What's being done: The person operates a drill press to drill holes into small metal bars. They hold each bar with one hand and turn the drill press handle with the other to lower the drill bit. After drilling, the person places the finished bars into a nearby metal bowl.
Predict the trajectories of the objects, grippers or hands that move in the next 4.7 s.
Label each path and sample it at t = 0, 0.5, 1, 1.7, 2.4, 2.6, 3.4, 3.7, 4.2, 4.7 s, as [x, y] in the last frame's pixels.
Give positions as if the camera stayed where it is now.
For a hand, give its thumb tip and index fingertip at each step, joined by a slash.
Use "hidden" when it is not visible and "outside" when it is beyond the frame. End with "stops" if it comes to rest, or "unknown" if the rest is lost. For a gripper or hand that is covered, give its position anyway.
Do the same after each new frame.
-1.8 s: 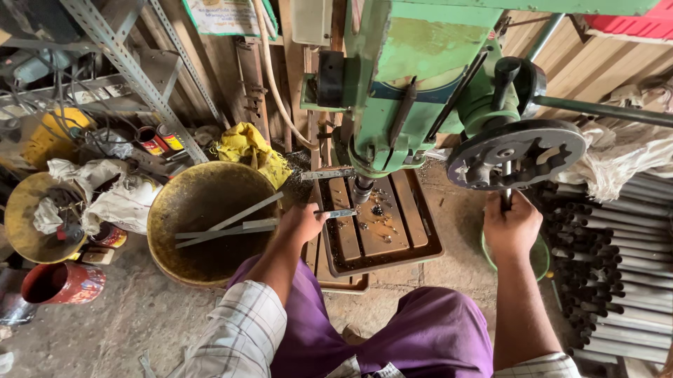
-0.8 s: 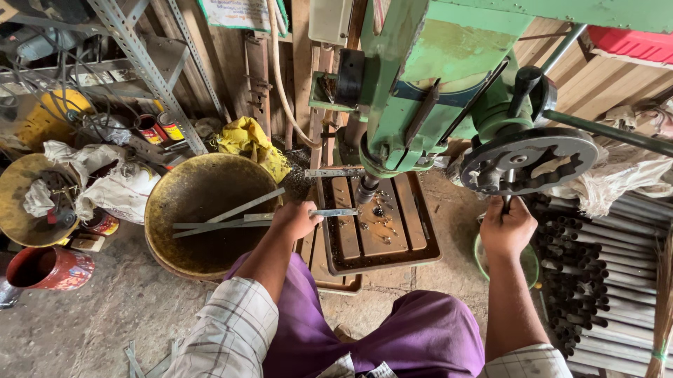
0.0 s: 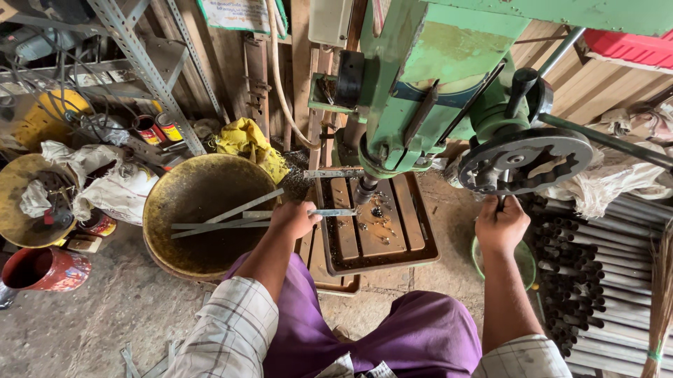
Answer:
flat gray metal bar: [300, 213] [299, 212] [298, 231] [306, 186] [280, 218] [283, 211] [295, 211] [300, 215] stops
left hand: [321, 216]/[313, 216] [320, 215]/[314, 215] [321, 230]/[313, 231] [294, 182]/[308, 188] [286, 217]/[290, 222] [288, 213]/[292, 216] [315, 208]/[295, 208] [320, 211]/[300, 207] stops
right hand: [494, 194]/[493, 207] [488, 191]/[488, 208] [522, 211]/[537, 229] [514, 209]/[529, 227] [509, 211]/[524, 226] [513, 209]/[526, 218] [507, 215]/[524, 229] [507, 215]/[525, 229] [507, 214]/[522, 230] [499, 209]/[516, 231]

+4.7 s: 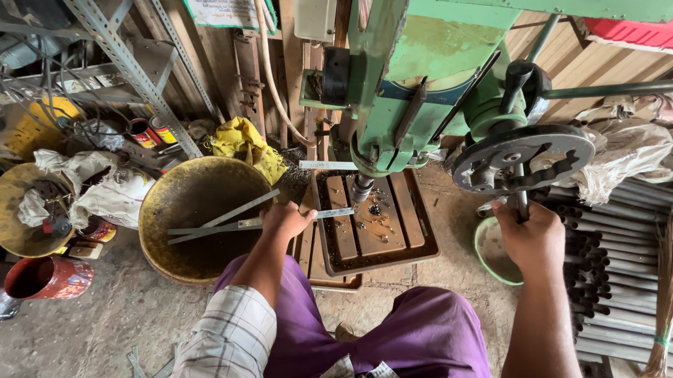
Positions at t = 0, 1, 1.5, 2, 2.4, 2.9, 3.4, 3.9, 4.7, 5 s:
flat gray metal bar: [296, 217] [295, 218] [296, 218] [296, 218] [295, 217] [293, 217] [301, 226] [297, 210] [300, 225] [266, 212]
left hand: [316, 212]/[295, 210] [315, 213]/[297, 212] [314, 212]/[298, 211] [315, 212]/[297, 212] [315, 213]/[298, 212] [314, 213]/[295, 212] [320, 228]/[302, 225] [315, 206]/[301, 215] [316, 221]/[301, 224] [281, 202]/[268, 205]
right hand: [495, 206]/[514, 228] [496, 193]/[495, 210] [496, 193]/[493, 210] [493, 190]/[490, 204] [492, 190]/[491, 203] [491, 198]/[497, 217] [516, 205]/[530, 227] [507, 211]/[524, 230] stops

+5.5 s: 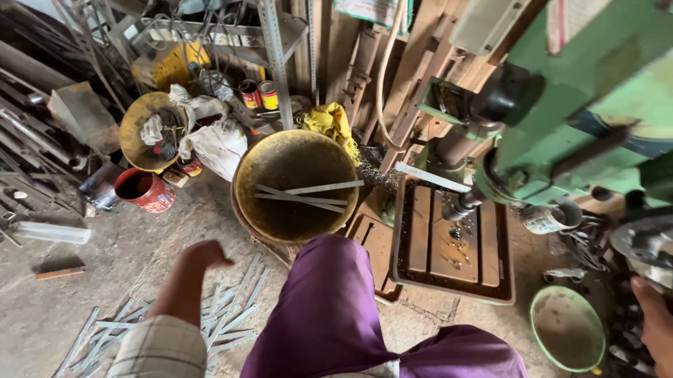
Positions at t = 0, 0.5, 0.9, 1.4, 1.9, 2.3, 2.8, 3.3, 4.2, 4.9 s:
drill press feed handle with black wheel: [654, 242] outside outside [656, 226] [657, 231] [660, 233] [654, 231] [656, 229] [668, 233] [664, 234]
flat gray metal bar: [302, 198] [298, 194] [346, 188] [393, 215] [395, 213] [393, 213] [391, 212] [388, 212] stops
left hand: [236, 266]/[217, 262] [305, 191]/[303, 185] [345, 192]/[350, 188] [397, 220]/[401, 213] stops
right hand: [623, 276]/[628, 299] [638, 287]/[647, 318] [631, 288]/[649, 314] [632, 281]/[647, 305] [623, 278]/[636, 296] [621, 277]/[629, 289] [614, 259]/[614, 287] [615, 258]/[608, 277] [612, 258]/[603, 277] [602, 255]/[595, 269]

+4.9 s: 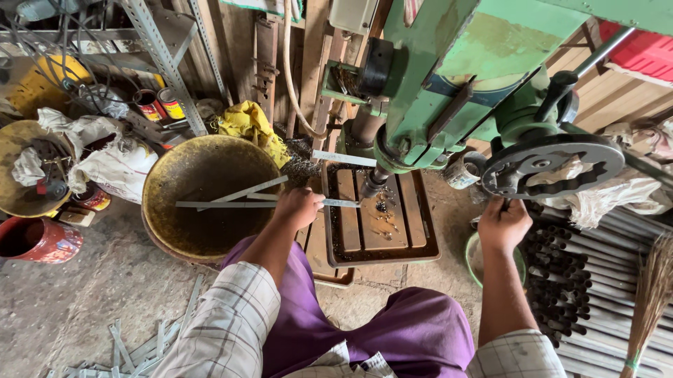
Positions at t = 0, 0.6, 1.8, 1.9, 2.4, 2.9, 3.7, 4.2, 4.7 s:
drill press feed handle with black wheel: [542, 164] [532, 148] [533, 158] [533, 160] stops
flat gray metal bar: [304, 200] [304, 215] [298, 205] [299, 205] [305, 200] stops
left hand: [321, 204]/[323, 199] [322, 219]/[326, 214] [306, 206]/[311, 202] [308, 207]/[312, 202] [314, 203]/[318, 196] stops
right hand: [500, 194]/[498, 208] [518, 208]/[532, 225] [510, 208]/[522, 230] [509, 210]/[521, 229] [507, 208]/[517, 229] [506, 206]/[512, 222] [503, 204]/[509, 221] [509, 196]/[504, 214] [506, 193]/[504, 213]

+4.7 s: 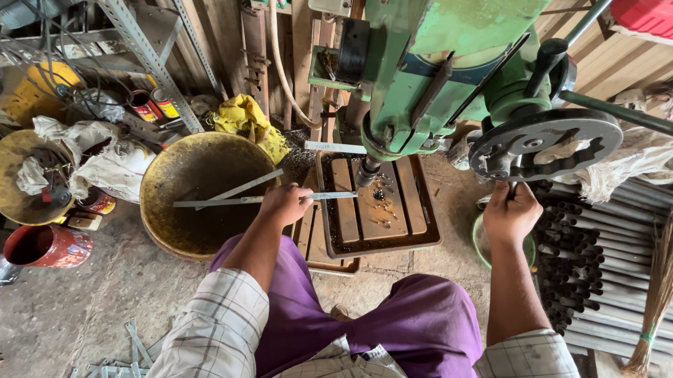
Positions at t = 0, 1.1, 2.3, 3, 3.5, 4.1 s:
drill press feed handle with black wheel: [534, 144] [544, 146] [550, 131] [555, 164] [540, 148] [523, 140]
flat gray metal bar: [300, 197] [299, 197] [229, 240] hidden hidden hidden
flat gray metal bar: [222, 203] [222, 203] [222, 203] [215, 196] [250, 190] [287, 187]
left hand: [311, 200]/[310, 195] [311, 200]/[310, 194] [223, 242]/[224, 240] [230, 198]/[231, 194] [256, 188]/[266, 185] [305, 178]/[295, 186]
right hand: [505, 177]/[503, 198] [505, 176]/[504, 195] [544, 195]/[546, 218] [521, 197]/[532, 218] [513, 199]/[528, 213] [515, 199]/[533, 215]

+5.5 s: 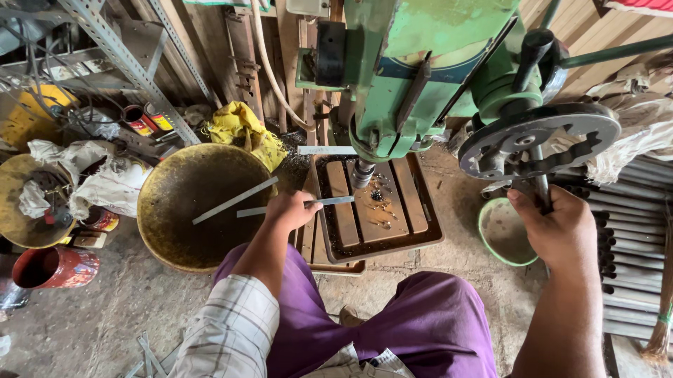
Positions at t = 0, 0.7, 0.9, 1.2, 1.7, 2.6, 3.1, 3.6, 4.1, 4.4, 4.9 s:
drill press feed handle with black wheel: [528, 140] [529, 144] [530, 143] [531, 144] [534, 145] [543, 142] [548, 140] [548, 141] [548, 141] [548, 141] [537, 135]
right hand: [514, 196]/[523, 197] [503, 194]/[512, 196] [501, 192]/[508, 195] [498, 189]/[508, 201] [497, 180]/[504, 200] [504, 179]/[505, 198] [506, 178]/[502, 195] [505, 172]/[502, 192] [504, 171]/[501, 191] [499, 169]/[497, 180] [522, 195]/[534, 215]

